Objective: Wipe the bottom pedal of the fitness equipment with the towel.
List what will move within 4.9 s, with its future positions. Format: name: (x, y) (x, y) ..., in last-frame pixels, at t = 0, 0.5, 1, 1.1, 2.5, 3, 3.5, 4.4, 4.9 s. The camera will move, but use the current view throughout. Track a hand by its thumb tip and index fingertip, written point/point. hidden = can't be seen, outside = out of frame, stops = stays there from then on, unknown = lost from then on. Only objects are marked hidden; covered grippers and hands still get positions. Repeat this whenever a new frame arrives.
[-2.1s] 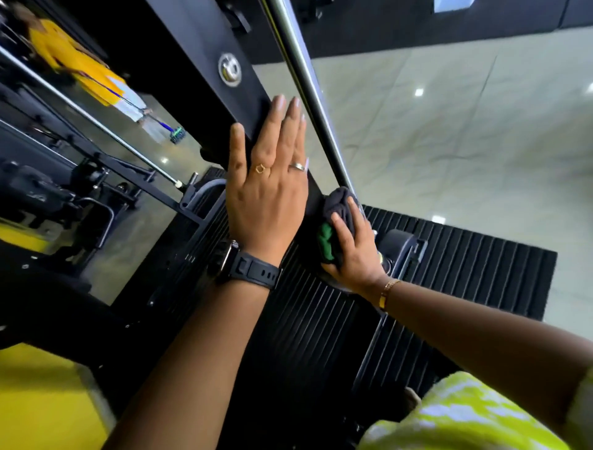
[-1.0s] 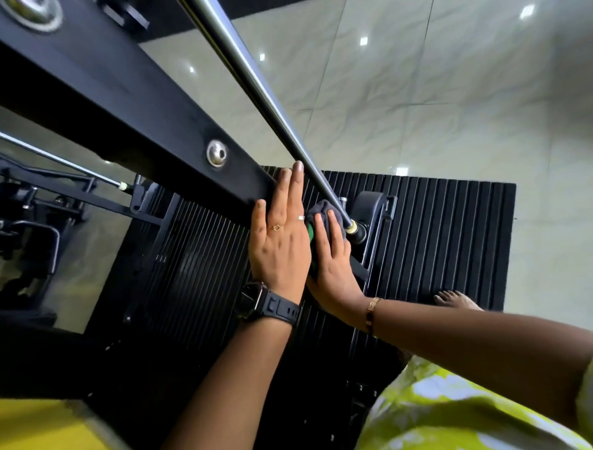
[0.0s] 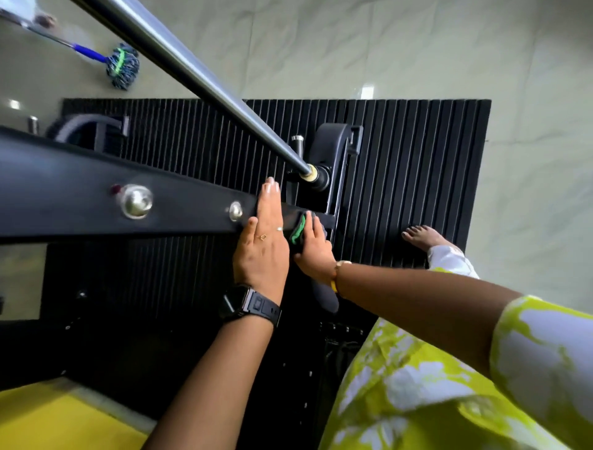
dark grey and green towel: (299, 232) (307, 212) (315, 218) (317, 219) (324, 215) (289, 234) hidden hidden hidden
right hand: (296, 256)/(308, 211) (298, 243)/(307, 208) (306, 240)/(318, 215) (309, 238)/(317, 217) (310, 228)/(291, 189) (273, 255)/(208, 192) unknown

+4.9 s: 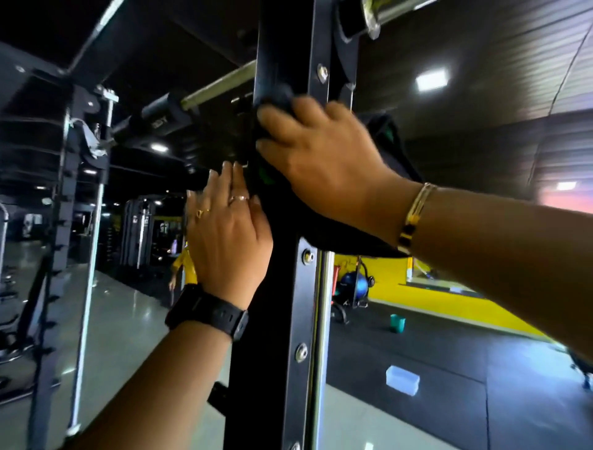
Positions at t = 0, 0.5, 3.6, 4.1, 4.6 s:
dark grey and green towel: (324, 199) (341, 77) (329, 182) (322, 219) (318, 238)
left hand: (248, 199)/(233, 169) (257, 171)/(242, 144) unknown
right hand: (283, 155)/(273, 145) (275, 42)/(277, 11) (257, 225)/(251, 208) (258, 240)/(255, 225) (264, 242)/(263, 227)

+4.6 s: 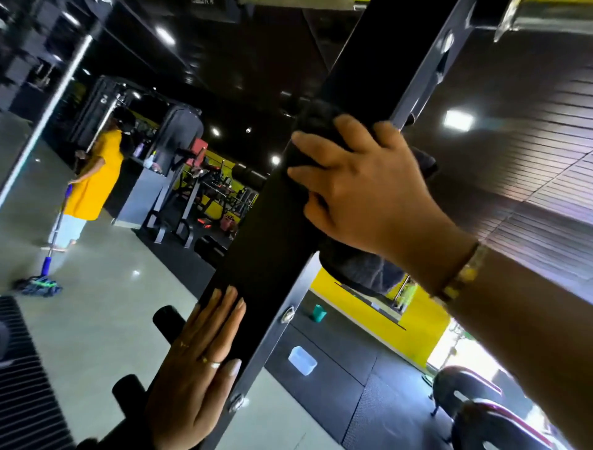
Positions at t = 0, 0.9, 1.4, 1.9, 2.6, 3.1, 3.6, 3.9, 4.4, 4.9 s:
dark grey and green towel: (361, 213) (327, 277) (314, 284) (300, 328) (219, 385) outside outside outside outside outside
left hand: (240, 342)/(243, 288) (229, 350)/(232, 302) (219, 370)/(223, 318) (197, 410)/(202, 353) outside/(144, 434) outside outside outside outside outside
right hand: (308, 190)/(303, 174) (281, 286)/(265, 267) (241, 312)/(232, 269) (220, 336)/(206, 302) (192, 408)/(173, 371) outside/(132, 437) outside/(117, 424) outside outside outside

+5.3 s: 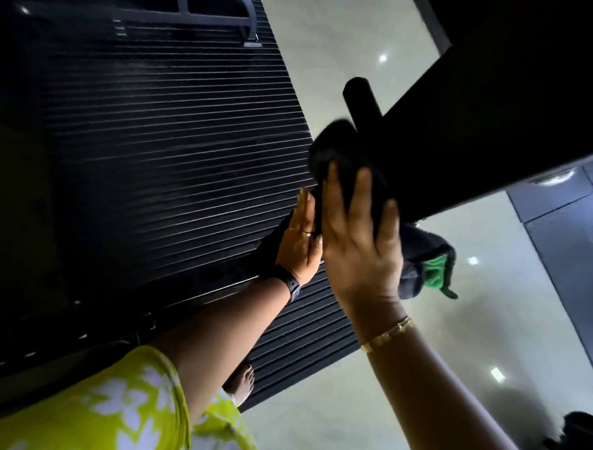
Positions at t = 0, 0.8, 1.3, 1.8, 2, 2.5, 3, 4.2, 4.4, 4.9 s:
dark grey and green towel: (380, 209) hidden hidden (286, 240) (279, 244) (262, 274) (249, 298) (363, 364) (391, 368) (403, 347)

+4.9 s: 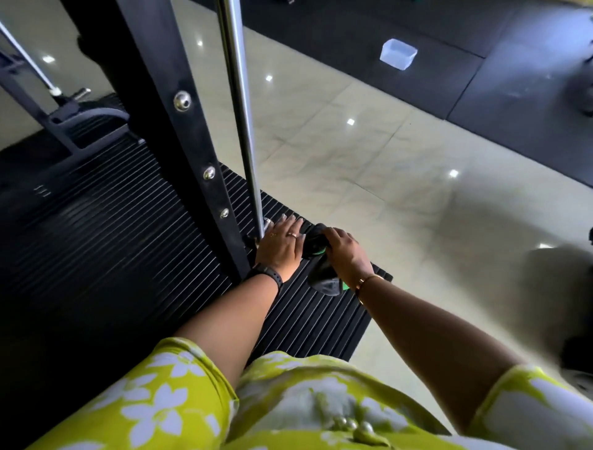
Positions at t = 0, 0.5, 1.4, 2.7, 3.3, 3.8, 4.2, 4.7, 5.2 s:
dark grey and green towel: (321, 258) (346, 228) (344, 187) (300, 181) (297, 222) (282, 234) (279, 238) (278, 231) (289, 227)
left hand: (301, 233)/(298, 226) (294, 213)/(285, 203) (313, 177)/(295, 176) (293, 204)/(281, 211) (294, 239)/(282, 240) (289, 253)/(274, 252) (289, 252)/(274, 248) (283, 240)/(269, 238) (279, 239)/(266, 234)
right hand: (326, 248)/(322, 227) (351, 224)/(344, 205) (360, 195)/(342, 173) (321, 177)/(305, 181) (299, 216)/(293, 213) (284, 243)/(273, 241) (277, 244)/(267, 240) (277, 249)/(265, 239) (278, 228)/(277, 224)

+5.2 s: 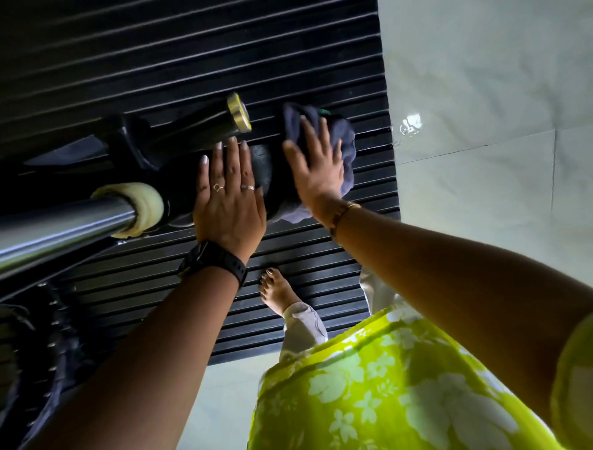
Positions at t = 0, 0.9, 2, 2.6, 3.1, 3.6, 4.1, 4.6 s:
dark grey and green towel: (320, 158) (331, 156) (324, 176) (277, 199) (392, 225) hidden hidden hidden
left hand: (259, 182)/(237, 138) (276, 163)/(265, 123) (273, 168)/(265, 124) (265, 186)/(234, 153) (306, 234)/(261, 190) unknown
right hand: (286, 145)/(303, 116) (316, 191)/(322, 161) (331, 117)/(334, 129) (279, 232)/(282, 197) (367, 286)/(353, 224) unknown

